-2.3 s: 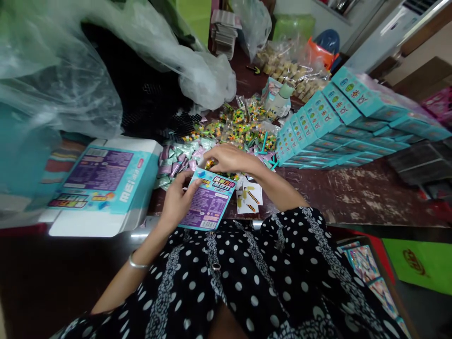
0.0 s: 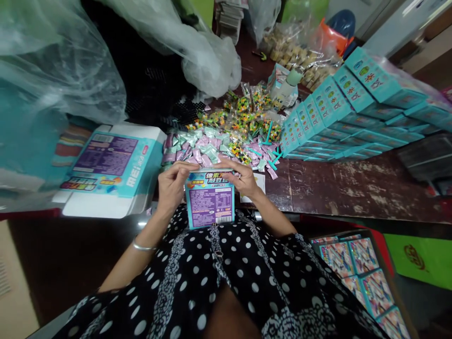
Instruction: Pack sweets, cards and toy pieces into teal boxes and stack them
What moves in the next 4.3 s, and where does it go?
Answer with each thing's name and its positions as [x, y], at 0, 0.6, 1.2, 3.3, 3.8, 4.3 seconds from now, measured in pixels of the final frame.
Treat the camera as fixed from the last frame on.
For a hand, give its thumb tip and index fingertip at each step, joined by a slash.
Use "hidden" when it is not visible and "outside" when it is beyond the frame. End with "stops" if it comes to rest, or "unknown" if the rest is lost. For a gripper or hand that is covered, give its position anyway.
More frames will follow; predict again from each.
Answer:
teal and purple box: [111, 168] [111, 168] [111, 168] [69, 136] [163, 217] [199, 207]
left hand: [191, 164]/[195, 173] [205, 163]/[207, 163] [212, 174]/[210, 171] [29, 124]/[44, 132] unknown

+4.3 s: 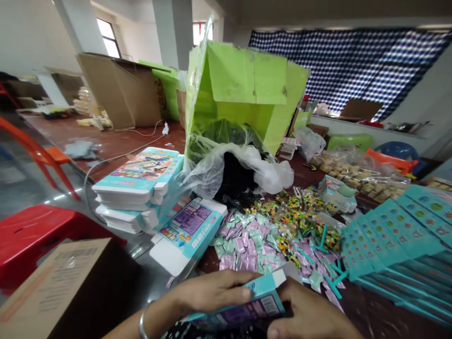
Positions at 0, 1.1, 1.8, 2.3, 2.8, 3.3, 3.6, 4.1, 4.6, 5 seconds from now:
teal and purple box: [244, 303] [255, 273] [249, 294] [248, 293] [245, 286] [235, 299] [210, 295] [209, 295] [220, 295] [218, 295]
white picture card: hidden hidden hidden hidden [307, 304] [307, 304] [306, 312] [304, 310] [269, 278] hidden
left hand: [249, 295]/[271, 283] [249, 233]/[250, 227] [249, 245]/[241, 249] [252, 244]/[249, 249] [239, 244]/[240, 244] [245, 292]/[249, 253] [229, 269]/[225, 258] [225, 267]/[219, 260] [234, 269]/[229, 258] [233, 267]/[226, 260]
right hand: outside/[253, 336] [278, 243]/[274, 229] [263, 251]/[269, 258] [262, 251]/[251, 249] [262, 269]/[261, 241] [269, 297]/[265, 274] [287, 299]/[287, 283] [314, 326]/[307, 320] [271, 269]/[267, 270] [267, 277]/[272, 280]

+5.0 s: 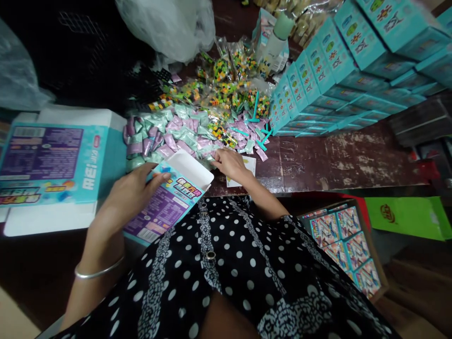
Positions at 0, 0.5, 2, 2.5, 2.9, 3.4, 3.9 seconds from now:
teal and purple box: [168, 200] [176, 192] [173, 187] [183, 177] [179, 182] [179, 178] [171, 178]
small teal toy hammer: [255, 108] [255, 108] [236, 130] [201, 136] [200, 132] hidden hidden
clear bag of colourful toy pieces: hidden hidden [225, 120] [191, 122] [177, 133] hidden hidden
black plastic toy frame: hidden hidden hidden hidden hidden [138, 79] [137, 62]
left hand: [168, 176]/[160, 172] [173, 167]/[166, 160] [169, 161]/[165, 158] [170, 151]/[169, 151] [167, 153]/[168, 155] [164, 154]/[169, 155] [150, 155]/[159, 160]
right hand: [212, 163]/[216, 164] [211, 147]/[210, 152] [227, 114]/[238, 118] [191, 107]/[211, 118] [183, 135]/[191, 139] [154, 98]/[161, 93] [150, 67]/[155, 63]

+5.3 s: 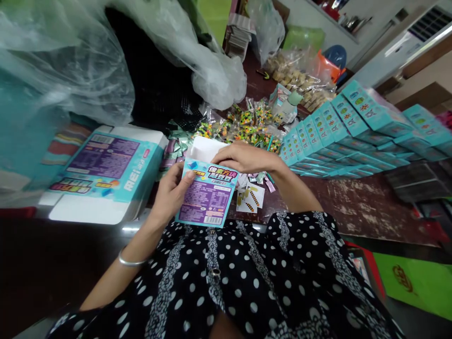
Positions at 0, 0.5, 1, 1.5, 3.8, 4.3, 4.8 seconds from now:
teal and purple box: [207, 191] [209, 196] [227, 220] [226, 233] [451, 125] outside outside
teal and purple box: [107, 169] [107, 169] [107, 169] [107, 169] [113, 159] [177, 201] [198, 223]
left hand: [196, 171]/[196, 168] [195, 178]/[187, 164] [202, 170]/[193, 175] [214, 178]/[213, 176] [125, 164]/[119, 173] [171, 153]/[171, 171] [209, 193]/[219, 188]
right hand: [217, 168]/[209, 176] [224, 182]/[225, 166] [231, 177]/[239, 178] [225, 184]/[212, 176] [388, 147]/[427, 124] [220, 205]/[241, 143] [234, 255]/[223, 230]

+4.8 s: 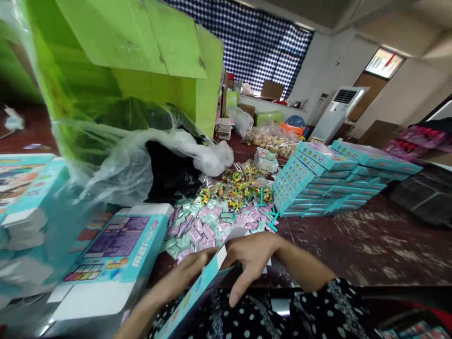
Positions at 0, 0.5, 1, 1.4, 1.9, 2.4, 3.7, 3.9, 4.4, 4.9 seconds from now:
teal and purple box: [201, 290] [193, 241] [208, 264] [206, 270] [205, 268] [205, 271] [173, 300] [176, 297] [178, 288] [177, 292]
white picture card: [257, 254] [257, 254] [257, 254] [257, 254] [257, 254] [257, 254] [259, 250] [259, 250] [266, 218] hidden
left hand: [209, 251]/[219, 245] [182, 228]/[180, 225] [195, 222]/[194, 233] [187, 227]/[180, 236] [195, 229]/[194, 229] [191, 246]/[192, 241] [184, 272]/[173, 265] [185, 271]/[173, 264] [184, 263]/[170, 266] [183, 262]/[171, 269]
right hand: [237, 320]/[226, 293] [226, 217]/[224, 187] [220, 219]/[217, 228] [210, 224]/[220, 228] [207, 228]/[203, 233] [214, 241]/[204, 229] [265, 260]/[263, 259] [264, 259]/[263, 256] [279, 226]/[276, 228] [222, 245]/[219, 242]

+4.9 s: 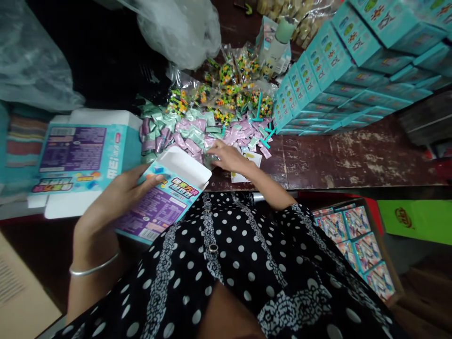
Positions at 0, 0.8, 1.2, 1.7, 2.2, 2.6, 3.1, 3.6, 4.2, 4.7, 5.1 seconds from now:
teal and purple box: [164, 200] [172, 184] [177, 182] [175, 182] [171, 175] [172, 163] [180, 165] [177, 166] [178, 168] [178, 163] [184, 164]
small teal toy hammer: [258, 108] [261, 102] [223, 90] [120, 72] [159, 52] [201, 30] [160, 88] hidden hidden hidden hidden
black plastic toy frame: hidden hidden hidden hidden hidden [186, 77] [191, 127] hidden hidden hidden hidden
clear bag of colourful toy pieces: hidden hidden hidden hidden hidden hidden hidden [185, 103] [173, 107] [183, 49] [174, 105]
left hand: [165, 176]/[155, 182] [173, 160]/[163, 168] [176, 156]/[167, 165] [170, 155]/[166, 164] [160, 146]/[161, 159] [153, 137]/[157, 153] [164, 141]/[165, 154] [161, 143]/[164, 154] [164, 145]/[166, 159] [162, 142]/[164, 154] [165, 142]/[170, 148]
right hand: [211, 161]/[207, 158] [264, 111]/[257, 112] [222, 99]/[221, 102] [142, 97]/[142, 96] unknown

